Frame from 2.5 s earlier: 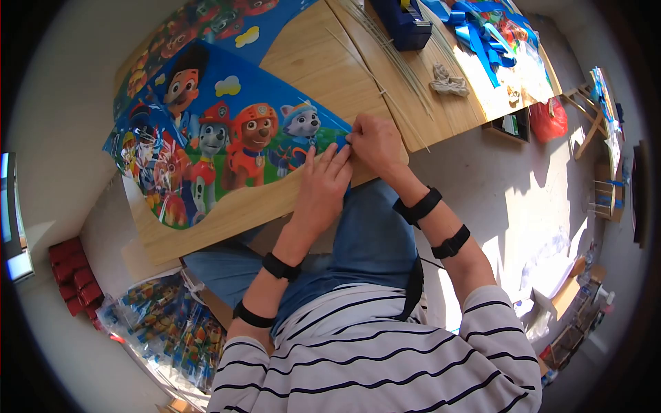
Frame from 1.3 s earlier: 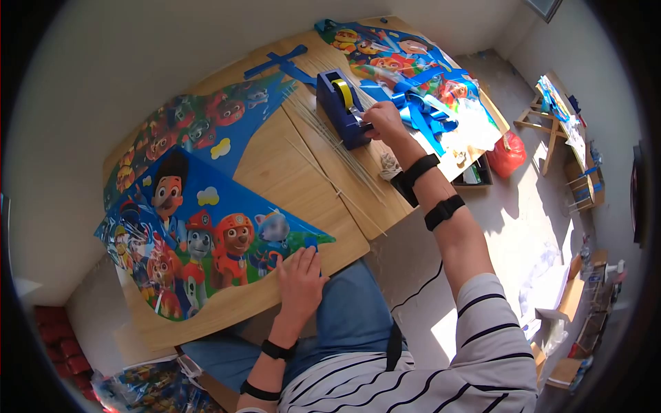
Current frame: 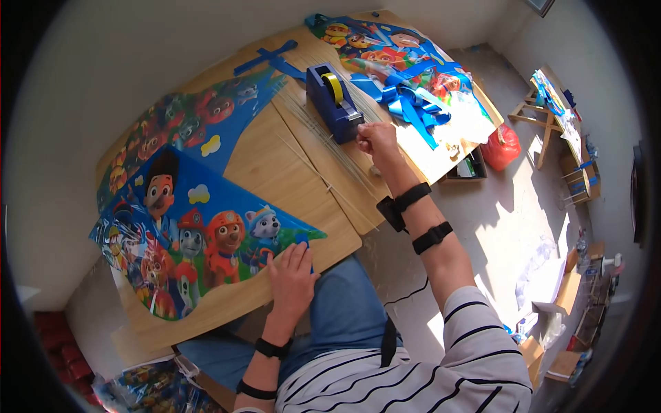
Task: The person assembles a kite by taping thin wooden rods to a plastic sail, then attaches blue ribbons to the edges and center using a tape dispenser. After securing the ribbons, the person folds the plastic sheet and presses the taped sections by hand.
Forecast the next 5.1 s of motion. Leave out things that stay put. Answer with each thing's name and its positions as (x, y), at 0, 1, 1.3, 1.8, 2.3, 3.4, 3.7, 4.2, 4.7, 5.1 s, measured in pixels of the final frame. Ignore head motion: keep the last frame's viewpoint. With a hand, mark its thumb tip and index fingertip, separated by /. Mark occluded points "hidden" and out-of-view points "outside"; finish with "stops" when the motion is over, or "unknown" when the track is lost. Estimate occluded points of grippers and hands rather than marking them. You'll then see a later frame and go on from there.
blue cartoon-printed kite sail: (181, 229) (174, 245) (174, 244) (176, 244) (175, 247) (173, 249) (160, 253) (151, 259) (167, 238) (160, 213)
blue ribbon: (303, 239) (306, 234) (305, 235) (305, 235) hidden (309, 231) (308, 228) (321, 235) (280, 228) (273, 233)
left hand: (316, 277)/(309, 252) (313, 274)/(307, 252) (312, 274)/(306, 251) (312, 273)/(306, 249) (312, 271)/(302, 246) (319, 273)/(302, 244) (316, 278)/(297, 249) (193, 298)/(166, 285) (239, 273)/(212, 251) (255, 265)/(224, 244)
right hand: (358, 126)/(359, 129) (303, 232)/(306, 230) (303, 231)/(306, 230) (302, 234)/(310, 230) (303, 234)/(308, 229) (307, 228)/(315, 220) (301, 226)/(308, 216) (308, 170)/(307, 167) (238, 105)/(238, 103) (201, 160)/(195, 146)

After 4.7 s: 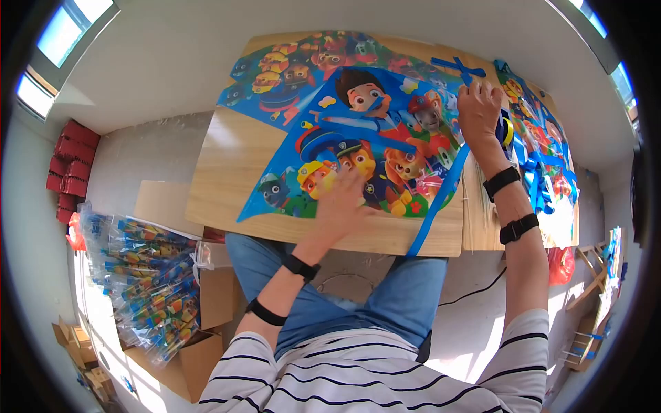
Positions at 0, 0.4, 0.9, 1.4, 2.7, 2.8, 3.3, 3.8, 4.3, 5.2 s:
blue cartoon-printed kite sail: (367, 139) (356, 116) (349, 125) (362, 137) (361, 125) stops
blue ribbon: hidden hidden hidden (359, 259) (357, 242) stops
left hand: (371, 212)/(360, 178) (384, 215)/(369, 181) (292, 235)/(288, 218) (315, 251)/(311, 230) (338, 249)/(327, 222) (338, 248)/(327, 221) (334, 247)/(322, 220) stops
right hand: (468, 97)/(469, 96) (397, 106)/(400, 92) (319, 171)/(321, 170) (366, 270)/(368, 274) (377, 264)/(377, 267) (379, 264)/(380, 268) (383, 264)/(384, 267) (385, 267)/(387, 270) stops

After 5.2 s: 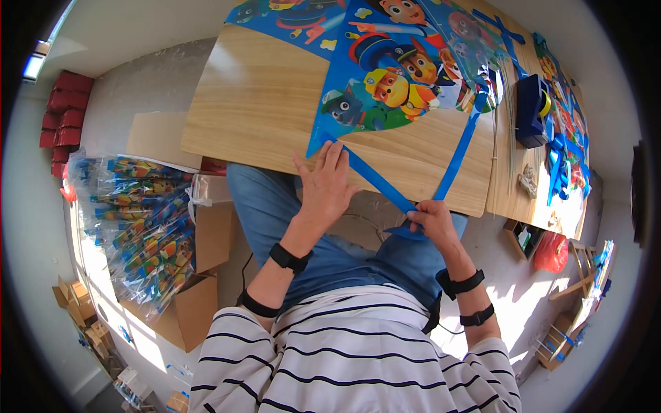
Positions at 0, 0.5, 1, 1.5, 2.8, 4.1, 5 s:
blue cartoon-printed kite sail: (406, 51) (424, 57) (433, 54) hidden (420, 52) (389, 51) (386, 49)
blue ribbon: (382, 185) (406, 197) (394, 187) hidden (378, 176) (338, 162) (340, 163)
right hand: (411, 213)/(413, 221) (515, 172)/(515, 170) (547, 132)/(545, 133) (548, 139)/(546, 140) (520, 150)/(519, 154) (326, 127)/(324, 127) (329, 125)/(328, 123)

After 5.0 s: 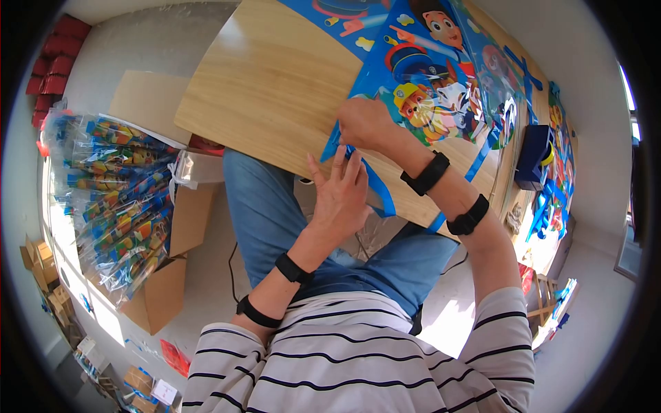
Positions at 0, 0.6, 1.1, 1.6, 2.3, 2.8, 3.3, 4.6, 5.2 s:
blue cartoon-printed kite sail: (434, 72) (434, 73) (435, 73) (431, 72) (416, 96) (403, 88) (373, 60) (387, 61) (394, 63)
blue ribbon: (476, 165) (476, 165) (476, 165) (476, 165) (476, 165) (476, 165) (476, 165) (476, 165) (430, 192)
blue ribbon: (380, 191) (383, 193) (387, 195) (372, 191) (303, 113) (303, 113) (303, 113) (218, 125) (177, 134)
tied thin wooden rods: (493, 196) (493, 196) (493, 196) (493, 196) (493, 196) (484, 210) (490, 196) (516, 167) (522, 176)
left hand: (367, 207)/(361, 166) (366, 207)/(362, 166) (365, 207)/(362, 168) (346, 184)/(340, 157) (330, 87)/(318, 58) (378, 148)/(380, 100) (330, 124)/(323, 85) (214, 117)/(210, 108) (374, 132)/(372, 85)
right hand: (351, 132)/(350, 129) (348, 135)/(351, 125) (345, 133)/(356, 128) (445, 146)/(461, 126) (356, 186)/(379, 152) (476, 210)/(499, 197) (499, 208)/(510, 202) (512, 197)/(513, 196) (453, 152)/(458, 155)

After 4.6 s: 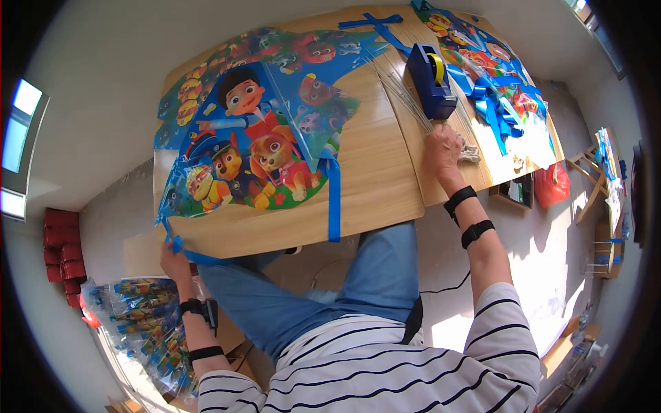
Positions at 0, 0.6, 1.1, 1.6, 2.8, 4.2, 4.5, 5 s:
blue cartoon-printed kite sail: (256, 132) (258, 131) (264, 159) (266, 160) (262, 151) (260, 142) stops
blue ribbon: (335, 201) (336, 203) (430, 188) (473, 185) (433, 157) stops
blue ribbon: (184, 251) (168, 268) stops
crumpled beige cloth: (468, 153) (468, 153) (468, 153) (468, 153) (468, 153) (463, 148) (405, 175) (376, 189)
left hand: (176, 248)/(171, 244) (253, 198)/(226, 173) (248, 238)/(232, 205) (248, 238)/(232, 207) (248, 220)/(229, 192) (315, 235)/(318, 216) (395, 198)/(392, 177) (382, 185)/(378, 176)
right hand: (436, 136)/(436, 134) (330, 158)/(337, 156) (457, 126)/(463, 131) (484, 208)/(487, 208) (319, 179)/(325, 148) (482, 146)/(481, 140) (426, 173)/(421, 166) (402, 192)/(401, 176)

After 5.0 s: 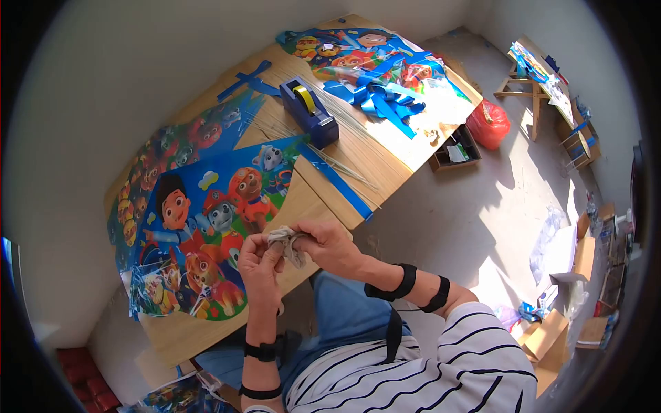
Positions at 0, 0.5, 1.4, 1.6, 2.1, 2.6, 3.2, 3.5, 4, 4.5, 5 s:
crumpled beige cloth: (286, 245) (361, 157) stops
blue ribbon: hidden hidden hidden hidden hidden (365, 68) (155, 33) (106, 330) (149, 333) (203, 353) (175, 357)
blue ribbon: hidden hidden hidden hidden hidden hidden hidden hidden (342, 156) (346, 150) (380, 64)
left hand: (277, 245)/(270, 239) (269, 266)/(269, 267) (276, 279)/(271, 274) (274, 279)/(270, 273) (273, 273)/(273, 266) (273, 274)/(272, 266) (206, 285)/(172, 253) (129, 305)/(115, 273) (98, 351)/(106, 349) (108, 400)/(110, 394) (110, 353)/(114, 347)
right hand: (296, 243)/(289, 230) (381, 123)/(380, 121) (373, 83)/(377, 77) (383, 90)/(391, 85) (367, 82)/(366, 77) (371, 54)/(368, 52) (93, 16)/(114, 18) (78, 351)/(67, 319) (295, 213)/(289, 205) (325, 187)/(332, 180) (391, 18)/(390, 14)

